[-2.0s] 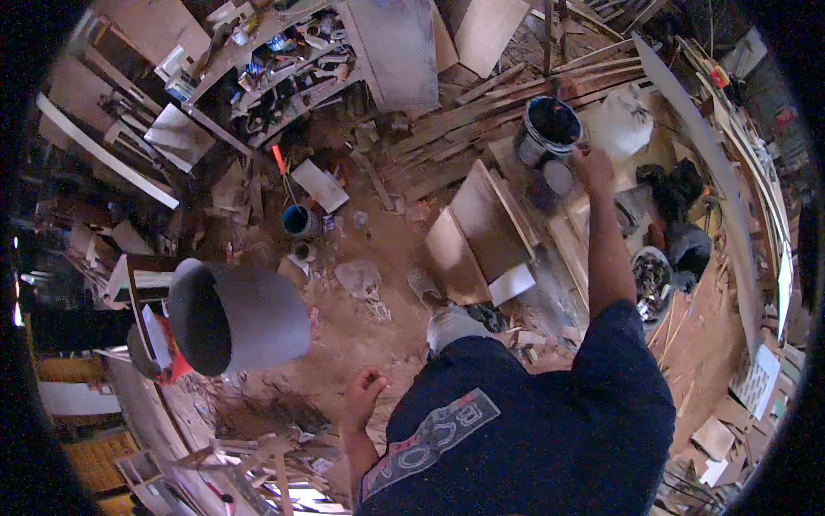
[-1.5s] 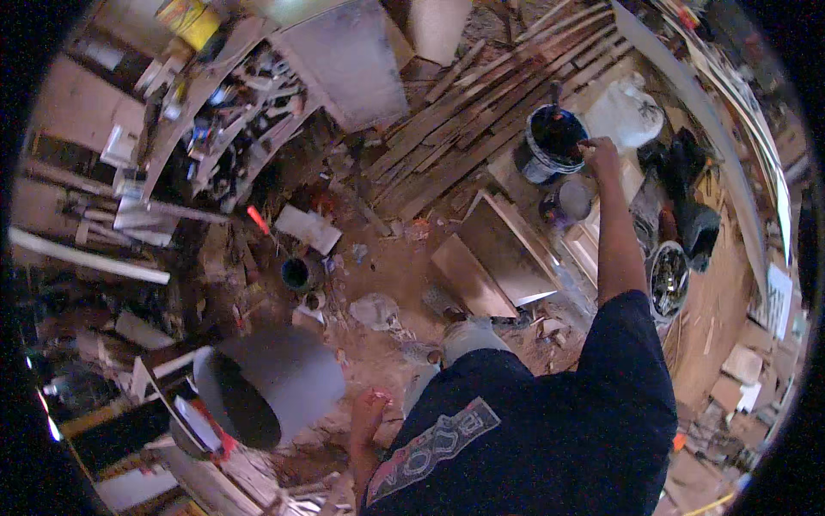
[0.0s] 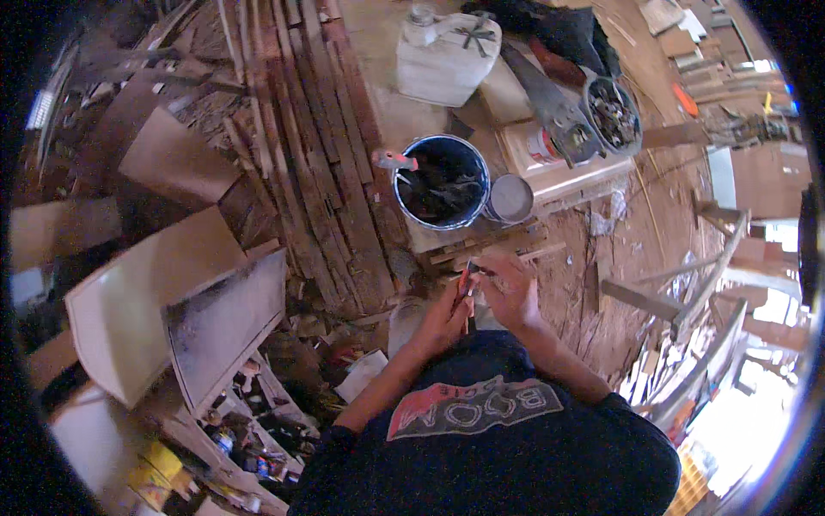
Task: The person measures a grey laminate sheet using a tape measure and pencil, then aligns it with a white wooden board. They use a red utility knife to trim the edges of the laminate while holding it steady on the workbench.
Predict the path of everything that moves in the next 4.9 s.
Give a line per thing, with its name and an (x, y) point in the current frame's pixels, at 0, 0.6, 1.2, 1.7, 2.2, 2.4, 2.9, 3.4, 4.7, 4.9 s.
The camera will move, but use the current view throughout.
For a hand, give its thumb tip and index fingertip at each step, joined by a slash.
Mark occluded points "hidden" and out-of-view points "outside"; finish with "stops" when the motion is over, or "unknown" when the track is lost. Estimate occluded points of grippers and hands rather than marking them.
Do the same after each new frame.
red utility knife: (463, 283) (529, 318) (588, 391) (608, 424) (634, 418) (656, 413) (677, 395) (681, 410) (653, 427) (666, 435)
left hand: (469, 303)/(471, 280) (521, 332)/(528, 316) (573, 405)/(581, 390) (596, 422)/(605, 411) (624, 417)/(631, 415) (649, 416)/(656, 413) (677, 392)/(672, 386) (685, 407)/(683, 406) (689, 364)/(686, 362) (690, 367)/(687, 365)
right hand: (480, 275)/(485, 263) (549, 323)/(556, 313) (595, 400)/(600, 394) (623, 433)/(619, 426) (643, 428)/(645, 415) (661, 419)/(661, 407) (685, 398)/(680, 395) (683, 412)/(675, 411) (655, 424)/(650, 425) (668, 431)/(663, 432)

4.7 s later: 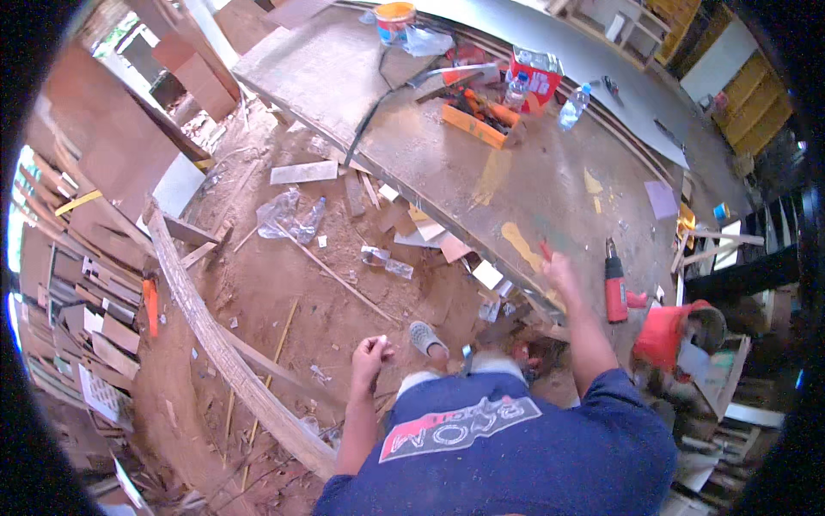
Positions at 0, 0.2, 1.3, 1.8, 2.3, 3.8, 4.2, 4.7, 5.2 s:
red utility knife: (547, 253) (558, 214) (484, 147) (449, 145) (460, 139) (457, 149) (459, 149) (456, 147) (442, 140)
left hand: (382, 343)/(385, 344) (383, 320)/(386, 323) (483, 156)/(487, 142) (462, 156)/(462, 140) (449, 139)/(452, 127) (450, 141)/(456, 134) (454, 150)/(455, 137) (457, 145)/(462, 136) (435, 135)/(442, 131)
right hand: (540, 260)/(543, 262) (550, 229)/(554, 230) (491, 129)/(470, 147) (458, 137)/(446, 147) (456, 137)/(458, 138) (466, 133)/(460, 169) (467, 130)/(463, 168) (457, 137)/(449, 150) (460, 137)/(446, 159)

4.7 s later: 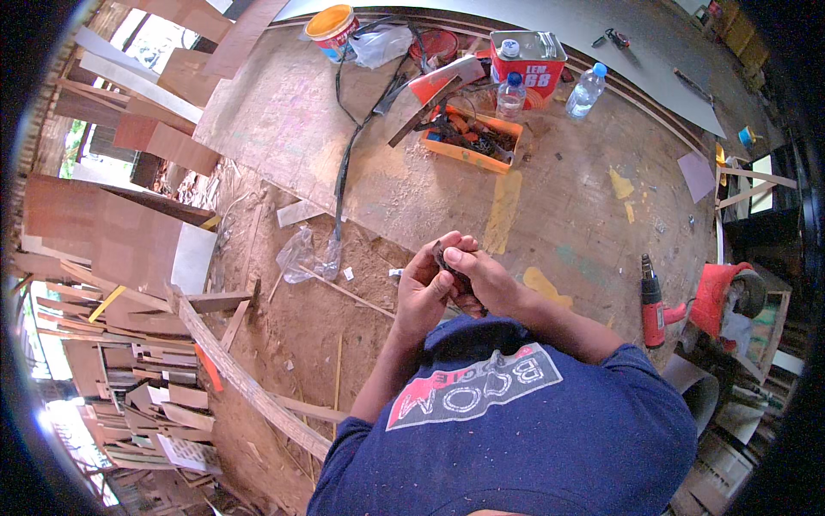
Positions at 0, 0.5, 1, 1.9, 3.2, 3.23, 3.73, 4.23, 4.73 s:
red utility knife: (449, 264) (429, 256) (385, 236) (389, 264) (445, 259) (446, 259) (436, 259) (433, 280) (448, 275)
orange spare blade case: (503, 125) (503, 125) (503, 125) (503, 125) (480, 178) (474, 187) (456, 260) (450, 288) (468, 281)
small orange case cap: hidden hidden hidden hidden (459, 158) (454, 167) (466, 222) (536, 231) (533, 209)
black knife slider knob: hidden (443, 266) (456, 278) hidden hidden hidden hidden hidden hidden
left hand: (448, 271)/(454, 236) (417, 259)/(427, 235) (357, 234)/(360, 210) (358, 249)/(369, 233) (452, 215)/(450, 205) (456, 210)/(454, 199) (461, 256)/(465, 263) (461, 275)/(458, 281) (474, 276)/(467, 280)
right hand: (447, 250)/(442, 267) (451, 250)/(441, 277) (451, 260)/(439, 265) (521, 174)/(518, 166) (500, 207)/(496, 209) (498, 214)/(492, 216) (463, 230)/(456, 239) (533, 222)/(534, 228) (492, 241)/(489, 241)

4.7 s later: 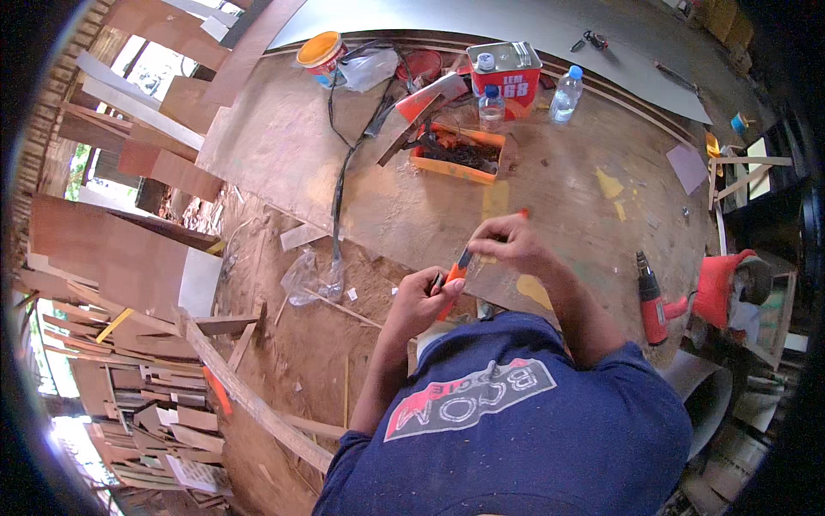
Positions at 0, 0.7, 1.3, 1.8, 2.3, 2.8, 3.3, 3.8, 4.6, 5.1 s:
red utility knife: (436, 284) (417, 235) (403, 240) (396, 243) (391, 247) (398, 253) (387, 249) (391, 247) (394, 245) (406, 246)
orange spare blade case: (451, 286) (408, 200) stops
steel snap-off blade: (465, 258) (470, 236) (440, 262) (438, 272) (429, 274) hidden hidden hidden hidden hidden
black knife slider knob: hidden (537, 249) hidden hidden hidden (477, 254) (451, 275) (450, 274) (448, 268) (444, 265)
left hand: (460, 283)/(455, 288) (408, 219)/(417, 215) (395, 222)/(403, 218) (387, 229)/(391, 222) (383, 233)/(386, 228) (401, 253)/(389, 231) (399, 250)/(375, 219) (403, 252)/(379, 216) (405, 249)/(382, 213) (424, 256)/(405, 222)
right hand: (475, 248)/(473, 249) (507, 245)/(504, 238) (475, 283)/(467, 276) (470, 287)/(464, 283) (460, 289)/(451, 284) (468, 271)/(463, 248) (456, 283)/(446, 270) (457, 283)/(447, 274) (456, 279)/(444, 270) (451, 272)/(449, 254)

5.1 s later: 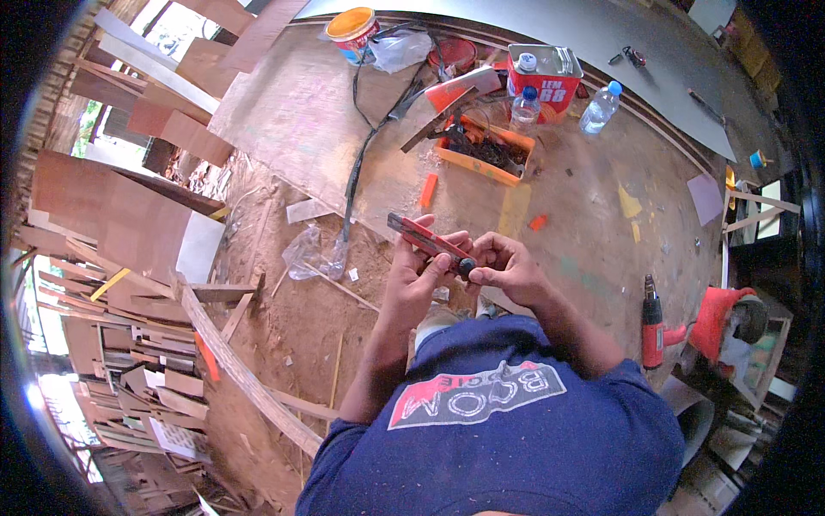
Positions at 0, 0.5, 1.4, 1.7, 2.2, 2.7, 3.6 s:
red utility knife: (429, 243) (439, 247) (436, 254) (422, 257) (343, 290) (244, 304) (186, 274)
black knife slider knob: (465, 267) (469, 258) hidden hidden (364, 292) (253, 302) (189, 271)
left hand: (447, 256)/(430, 217) (430, 248)/(429, 223) (435, 258)/(433, 240) (418, 259)/(418, 240) (344, 294)/(343, 276) (245, 307)/(245, 292) (185, 275)/(188, 268)
right hand: (472, 275)/(471, 256) (477, 264)/(464, 242) (466, 268)/(471, 257) (452, 270)/(462, 263) (370, 302)/(363, 286) (250, 308)/(253, 294) (188, 270)/(187, 266)

